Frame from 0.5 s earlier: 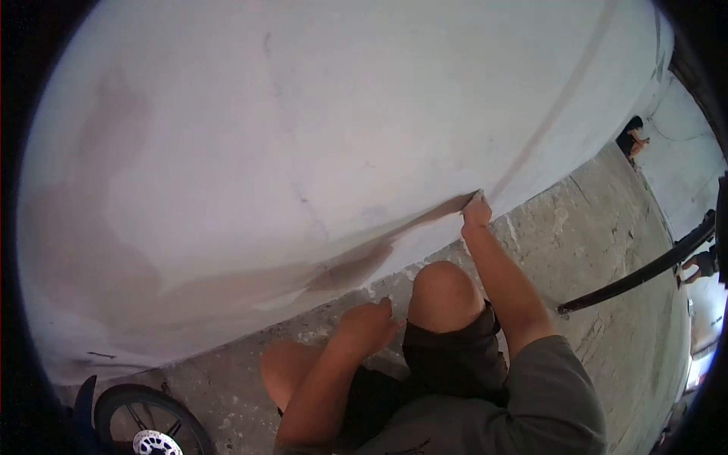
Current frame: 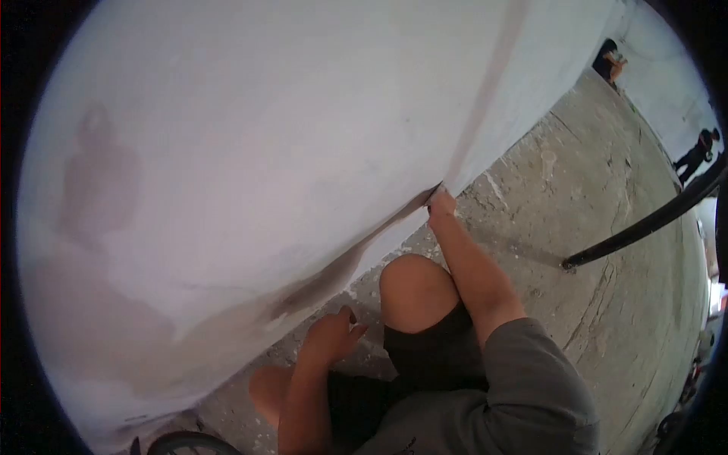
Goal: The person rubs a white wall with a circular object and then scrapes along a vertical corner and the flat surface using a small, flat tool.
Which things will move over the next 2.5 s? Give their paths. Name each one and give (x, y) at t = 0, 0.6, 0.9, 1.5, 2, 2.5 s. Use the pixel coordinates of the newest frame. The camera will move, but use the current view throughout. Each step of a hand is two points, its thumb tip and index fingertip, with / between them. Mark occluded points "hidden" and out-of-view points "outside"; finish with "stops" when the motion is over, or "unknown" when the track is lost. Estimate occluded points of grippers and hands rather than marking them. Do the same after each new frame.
small flat gray sanding piece: (440, 189) (436, 187) (437, 183) (435, 180) (462, 161) (469, 153)
left hand: (367, 327)/(349, 322) (372, 320)/(363, 315) (373, 324)/(363, 315) (363, 356)/(346, 352) (376, 336)/(358, 333) (388, 319)/(372, 316)
right hand: (438, 188)/(434, 185) (440, 182)/(432, 185) (440, 179)/(425, 185) (433, 176)/(433, 173) (462, 157)/(465, 154) (466, 153)/(467, 152)

